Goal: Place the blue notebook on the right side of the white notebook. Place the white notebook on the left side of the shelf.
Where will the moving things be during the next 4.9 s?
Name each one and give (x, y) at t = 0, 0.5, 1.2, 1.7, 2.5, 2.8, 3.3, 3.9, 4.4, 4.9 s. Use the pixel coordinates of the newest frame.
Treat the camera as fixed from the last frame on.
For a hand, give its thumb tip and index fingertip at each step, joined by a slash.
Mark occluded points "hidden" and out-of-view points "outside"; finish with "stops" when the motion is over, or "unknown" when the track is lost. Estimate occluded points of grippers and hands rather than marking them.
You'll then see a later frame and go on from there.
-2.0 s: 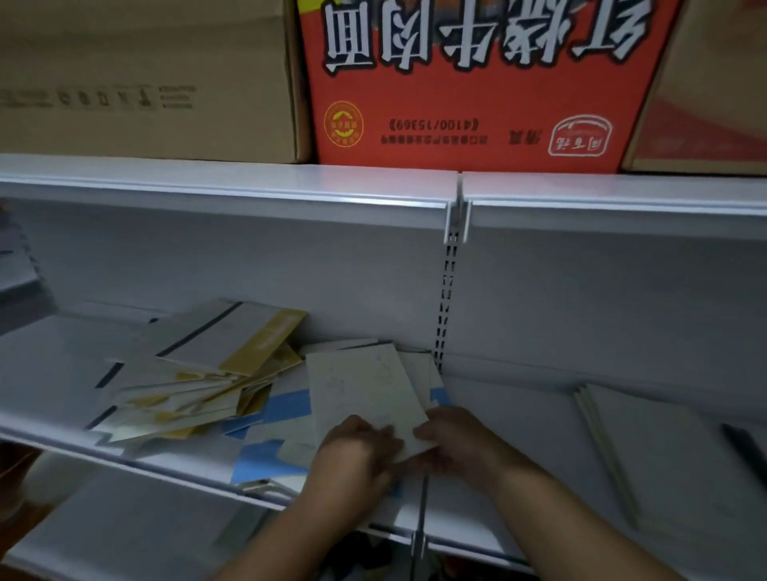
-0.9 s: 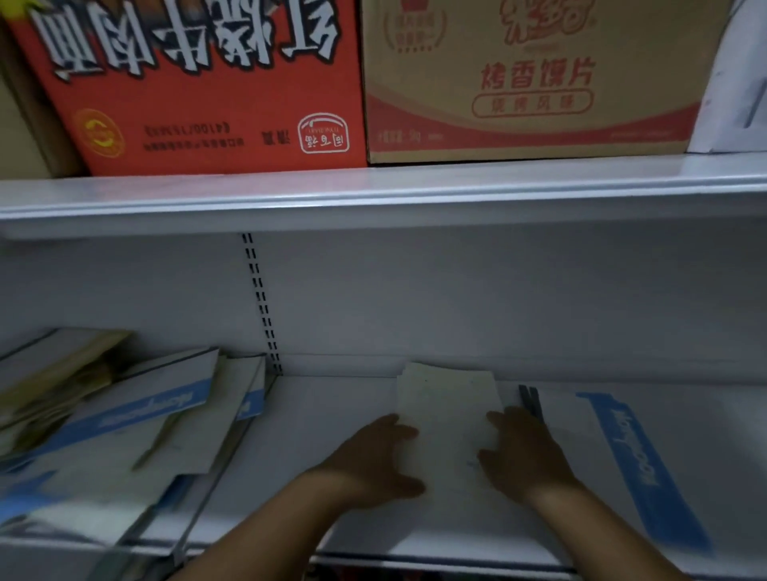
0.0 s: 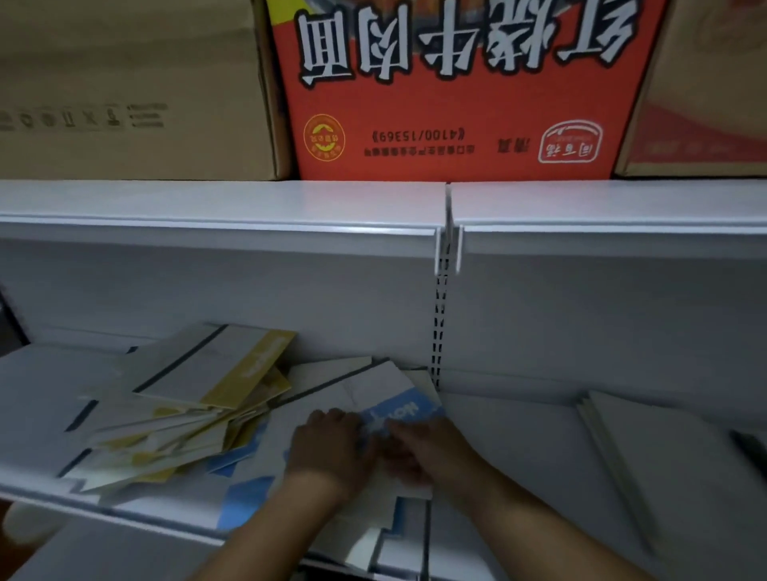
blue-striped notebook: (354, 410) (539, 424) outside outside stops
white notebook: (324, 374) (324, 374) (324, 374) (324, 374) (351, 432) (420, 412) (683, 463) (681, 471) stops
blue-striped notebook: hidden hidden hidden hidden (286, 419) (286, 419) (286, 419) (286, 419) (311, 389) (505, 467)
left hand: (377, 425)/(363, 414) (599, 528)/(590, 432) outside (656, 479)/(608, 430) (380, 498)/(377, 455) (383, 441)/(363, 399) (645, 480)/(638, 457) (430, 420)/(423, 393) (323, 387)/(325, 400) (540, 390)/(542, 401)
right hand: (382, 424)/(382, 445) (599, 429)/(589, 406) outside (700, 484)/(674, 432) (388, 454)/(385, 454) (465, 440)/(456, 420) outside (508, 440)/(506, 422) (393, 450)/(392, 432) (532, 438)/(522, 404)

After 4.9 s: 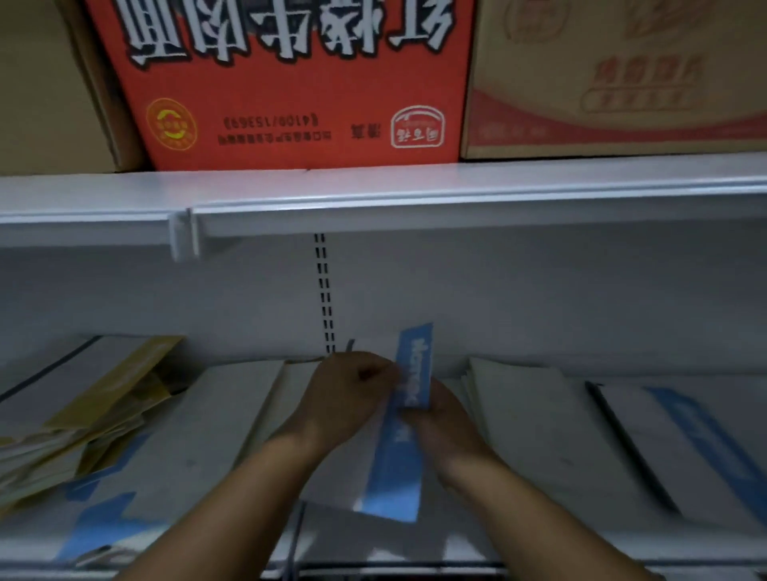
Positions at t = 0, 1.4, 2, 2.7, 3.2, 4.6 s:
blue-striped notebook: (378, 443) (703, 447) (703, 447) (703, 447) (703, 447) hidden
white notebook: (198, 431) (198, 431) (233, 416) (340, 444) (533, 420) (532, 418)
blue-striped notebook: hidden hidden (172, 434) (172, 434) (172, 434) (210, 422)
left hand: (396, 366)/(400, 376) (393, 425)/(384, 408) (288, 459)/(277, 422) (318, 432)/(309, 396) (475, 424)/(481, 397) (208, 422)/(212, 433)
right hand: (393, 412)/(383, 382) (421, 436)/(413, 408) (266, 438)/(268, 457) (392, 421)/(364, 403) (598, 421)/(581, 413) (223, 419)/(235, 429)

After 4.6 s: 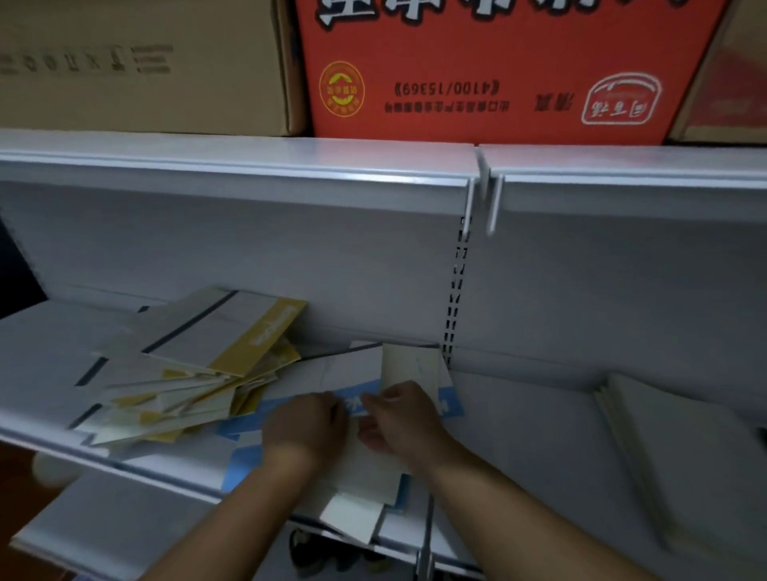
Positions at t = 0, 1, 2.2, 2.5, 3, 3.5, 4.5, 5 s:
blue-striped notebook: (330, 389) outside hidden hidden outside outside outside hidden
white notebook: (407, 371) (407, 371) (399, 399) (403, 401) (662, 407) (716, 469) stops
blue-striped notebook: hidden hidden (326, 389) (326, 389) (326, 389) (326, 389) (490, 384) outside
left hand: (341, 391)/(339, 402) outside (401, 433)/(381, 392) (377, 423)/(372, 436) (718, 528)/(664, 413) (733, 514)/(707, 450) (587, 472)/(509, 387) outside
right hand: (358, 392)/(364, 403) outside (456, 450)/(453, 464) (430, 428)/(431, 432) (735, 440)/(715, 423) outside (549, 385)/(541, 376) outside

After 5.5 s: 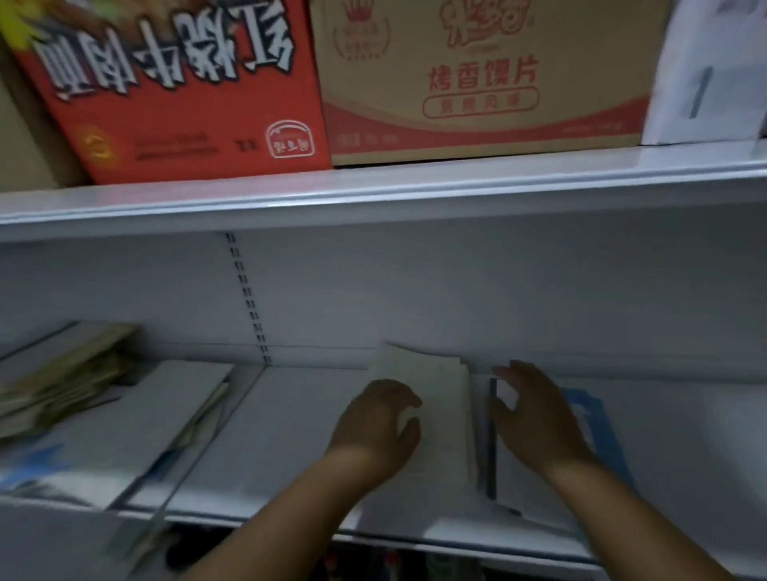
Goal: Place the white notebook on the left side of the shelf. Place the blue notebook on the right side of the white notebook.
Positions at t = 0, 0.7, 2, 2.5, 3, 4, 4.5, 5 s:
white notebook: (132, 425) (162, 414) (421, 407) stops
blue-striped notebook: (36, 461) (36, 461) (36, 461) (120, 425) (275, 399) (597, 458) stops
white notebook: hidden hidden hidden (39, 448) (39, 448) (39, 448) (77, 428) (47, 417)
left hand: (424, 409)/(426, 387) (132, 449)/(130, 471) (241, 413)/(246, 377) (132, 426)/(139, 422) (233, 397)/(245, 364) (361, 386)/(369, 372) (130, 430)/(134, 414) (165, 420)/(174, 400)
right hand: (483, 392)/(491, 364) (179, 428)/(185, 443) (286, 402)/(284, 393) (171, 426)/(176, 445) (323, 342)/(330, 341) (431, 378)/(433, 361) (180, 437)/(205, 439) (211, 425)/(202, 390)

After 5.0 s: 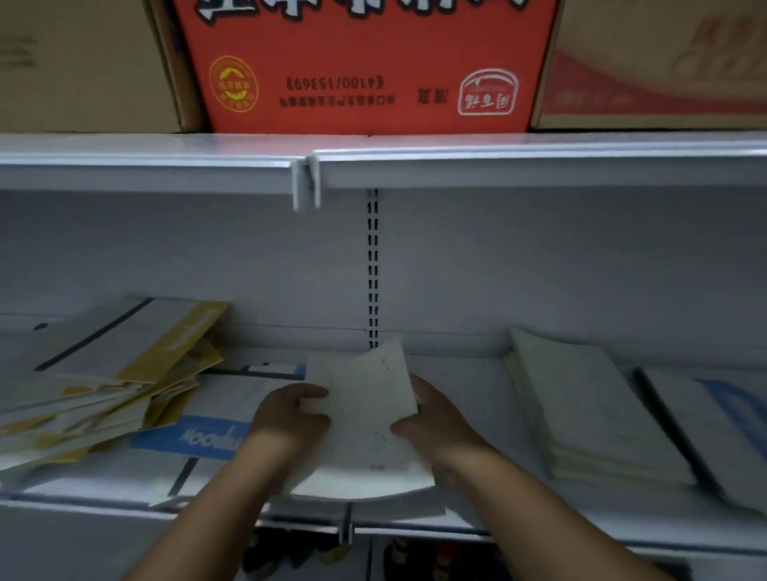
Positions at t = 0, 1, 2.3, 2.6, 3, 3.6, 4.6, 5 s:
white notebook: (357, 425) (580, 394) stops
blue-striped notebook: (204, 437) (204, 437) (551, 416) outside outside (734, 422) (734, 422) hidden
blue-striped notebook: hidden (293, 400) (293, 400) (293, 400) (293, 400) (297, 430) (605, 385) (738, 446)
left hand: (321, 416)/(326, 392) (510, 373)/(485, 342) (487, 384)/(503, 372) (669, 371)/(683, 365) (648, 372)/(646, 354) (311, 408)/(298, 376) (536, 362)/(536, 345) (730, 446)/(723, 422)
right hand: (394, 422)/(380, 383) (558, 369)/(550, 345) (593, 334)/(591, 326) (756, 381)/(753, 370) outside (436, 377)/(429, 371) (669, 390)/(668, 373) outside

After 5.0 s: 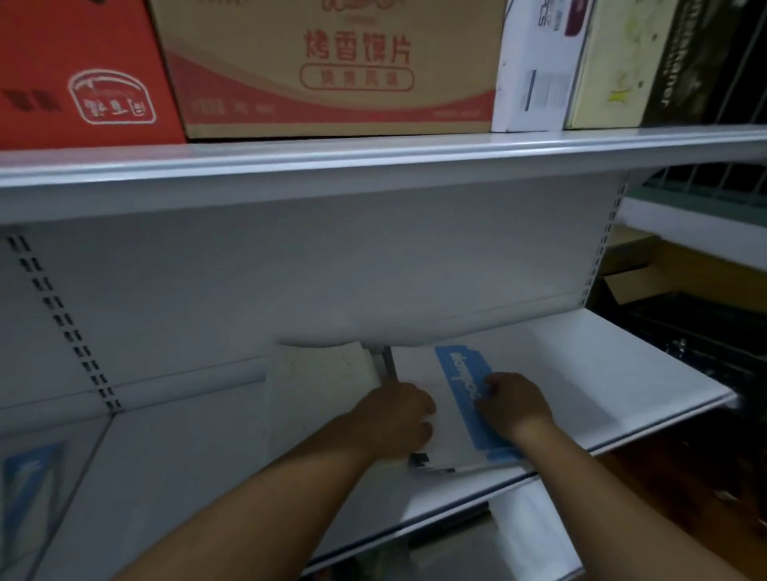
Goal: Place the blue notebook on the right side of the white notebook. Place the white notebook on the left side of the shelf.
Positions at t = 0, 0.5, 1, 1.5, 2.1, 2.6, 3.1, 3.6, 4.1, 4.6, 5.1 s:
blue-striped notebook: (455, 405) (474, 403) (474, 403) (474, 403) (474, 403) (474, 403) (474, 403) (474, 403) (474, 403) hidden hidden
white notebook: outside outside outside outside (263, 412) (319, 405) (314, 400) stops
blue-striped notebook: (30, 491) (30, 491) (30, 491) (30, 491) (30, 491) (30, 491) (30, 491) outside (53, 476) (416, 372) (479, 400)
left hand: (432, 414)/(436, 390) (89, 475)/(100, 453) outside outside (236, 425)/(234, 405) (288, 426)/(296, 397) (182, 435)/(174, 405) outside outside (376, 381)/(378, 382) (327, 377)/(318, 350)
right hand: (479, 395)/(485, 382) (127, 473)/(135, 454) outside/(48, 503) (110, 444)/(91, 441) (317, 398)/(308, 356) (366, 392)/(365, 364) (215, 394)/(195, 383) outside (123, 474)/(78, 473) (464, 388)/(449, 370) (396, 375)/(397, 352)

